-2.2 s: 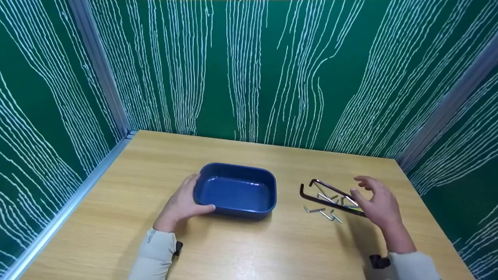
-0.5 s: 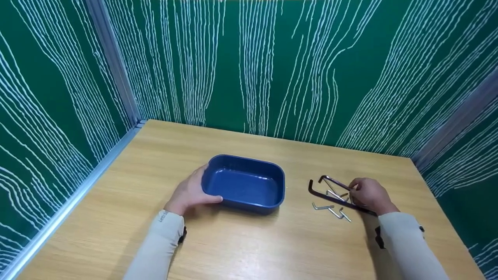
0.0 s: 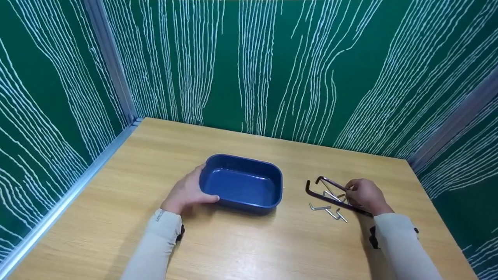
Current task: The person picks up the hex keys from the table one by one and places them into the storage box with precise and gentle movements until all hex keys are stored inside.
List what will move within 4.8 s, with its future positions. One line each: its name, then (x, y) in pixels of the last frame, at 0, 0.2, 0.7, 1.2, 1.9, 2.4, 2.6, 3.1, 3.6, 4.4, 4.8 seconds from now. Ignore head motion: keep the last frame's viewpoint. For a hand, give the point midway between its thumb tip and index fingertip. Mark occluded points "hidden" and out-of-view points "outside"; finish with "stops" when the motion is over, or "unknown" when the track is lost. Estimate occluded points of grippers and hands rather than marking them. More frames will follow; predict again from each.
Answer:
medium black hex key: (343, 188) (342, 187) (341, 183) (340, 179) (323, 168) (312, 167) (308, 167) (300, 166) (290, 166) (273, 166) (263, 166)
right hand: (356, 190) (355, 190) (350, 185) (351, 180) (336, 170) (324, 168) (320, 167) (312, 167) (302, 167) (286, 168) (276, 166)

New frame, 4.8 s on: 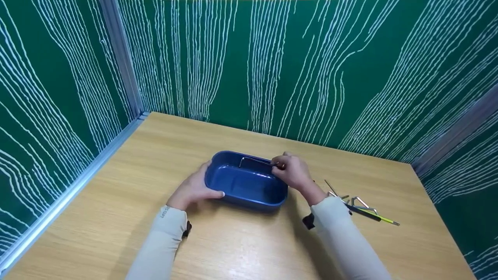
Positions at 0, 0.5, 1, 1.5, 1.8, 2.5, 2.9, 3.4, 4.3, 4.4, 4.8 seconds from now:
medium black hex key: (270, 164) (259, 165) (252, 166) (247, 168) (246, 170) (246, 173) (246, 175) (246, 179) stops
right hand: (283, 165) (271, 165) (264, 166) (258, 168) (257, 170) (255, 173) (256, 174) (257, 177) stops

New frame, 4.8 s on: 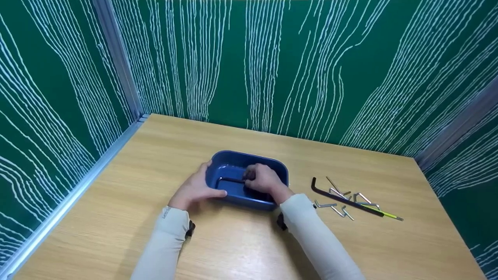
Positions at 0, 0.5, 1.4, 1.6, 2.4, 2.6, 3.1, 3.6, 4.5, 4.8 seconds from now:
right hand: (254, 178) (252, 173) (264, 165) (270, 163) (296, 157) (301, 157) (316, 159) (329, 165) (341, 181) (341, 183)

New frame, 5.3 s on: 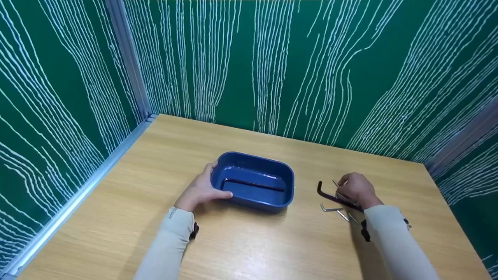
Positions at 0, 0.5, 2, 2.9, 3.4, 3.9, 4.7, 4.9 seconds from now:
thin brass-colored hex key: (339, 187) (340, 185) (321, 161) (300, 160) (291, 162) (279, 166) (265, 176) (262, 178)
right hand: (348, 187) (349, 185) (328, 160) (308, 158) (298, 159) (285, 164) (271, 174) (268, 176)

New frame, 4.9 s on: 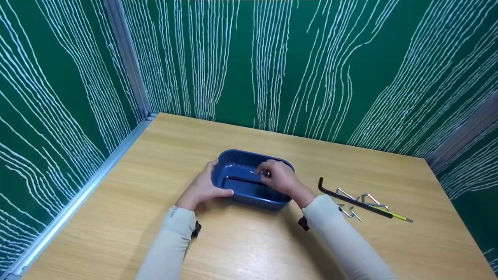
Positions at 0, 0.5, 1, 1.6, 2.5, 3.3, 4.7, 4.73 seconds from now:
thin brass-colored hex key: (263, 175) (259, 182) (259, 186) (259, 188) stops
right hand: (269, 173) (266, 180) (265, 183) (266, 185) (265, 180) (289, 167) (341, 179) (342, 180)

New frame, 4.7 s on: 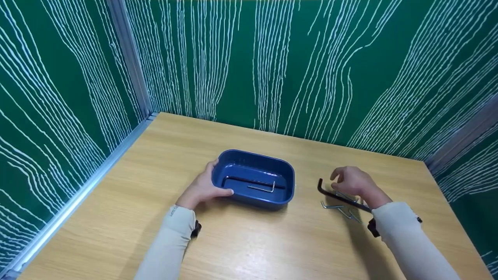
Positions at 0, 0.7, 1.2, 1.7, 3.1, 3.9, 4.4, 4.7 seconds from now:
small silver hex key: hidden (344, 194) (343, 193) (343, 191) (324, 175) (298, 172) (284, 172) (276, 175)
right hand: (341, 181) (350, 193) (350, 193) (350, 192) (330, 173) (306, 170) (292, 170) (286, 172)

